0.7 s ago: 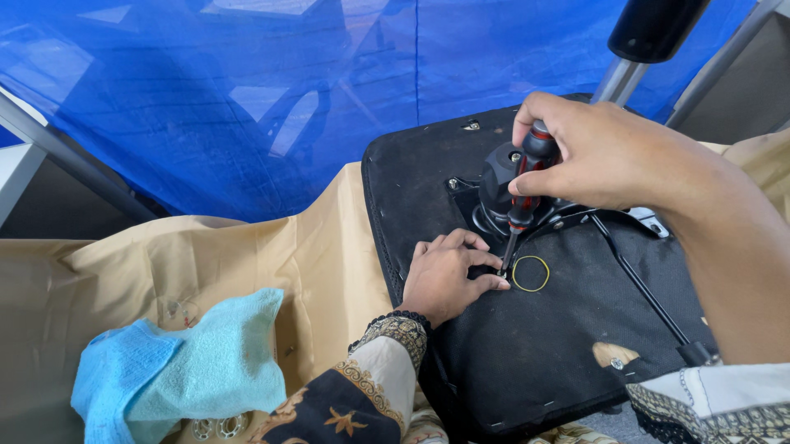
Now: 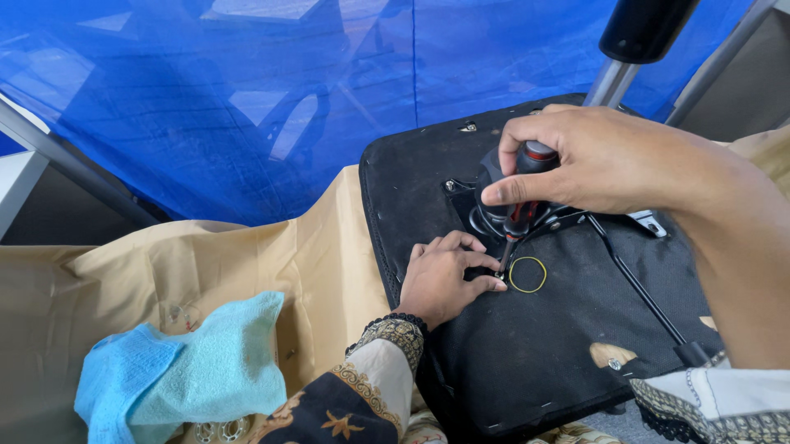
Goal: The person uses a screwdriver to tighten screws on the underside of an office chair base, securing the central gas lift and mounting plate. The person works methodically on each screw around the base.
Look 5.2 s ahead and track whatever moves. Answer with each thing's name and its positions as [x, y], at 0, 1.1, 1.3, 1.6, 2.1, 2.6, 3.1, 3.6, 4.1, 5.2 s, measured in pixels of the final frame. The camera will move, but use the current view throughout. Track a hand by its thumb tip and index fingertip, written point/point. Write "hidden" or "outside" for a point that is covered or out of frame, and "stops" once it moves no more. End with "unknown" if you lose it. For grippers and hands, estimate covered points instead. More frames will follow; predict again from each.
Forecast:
red and black screwdriver: [523, 200] [540, 199] [540, 196] [541, 200] [532, 207] [552, 199] [534, 209] [523, 187] [530, 189] [521, 194]
right hand: [495, 201]/[519, 179] [535, 188]/[550, 156] [536, 203]/[530, 162] [526, 185]/[563, 139] [535, 194]/[528, 165] [533, 167]/[574, 160] [516, 212]/[505, 176] [518, 177]/[530, 129] [533, 131]/[528, 105] [534, 133]/[531, 119]

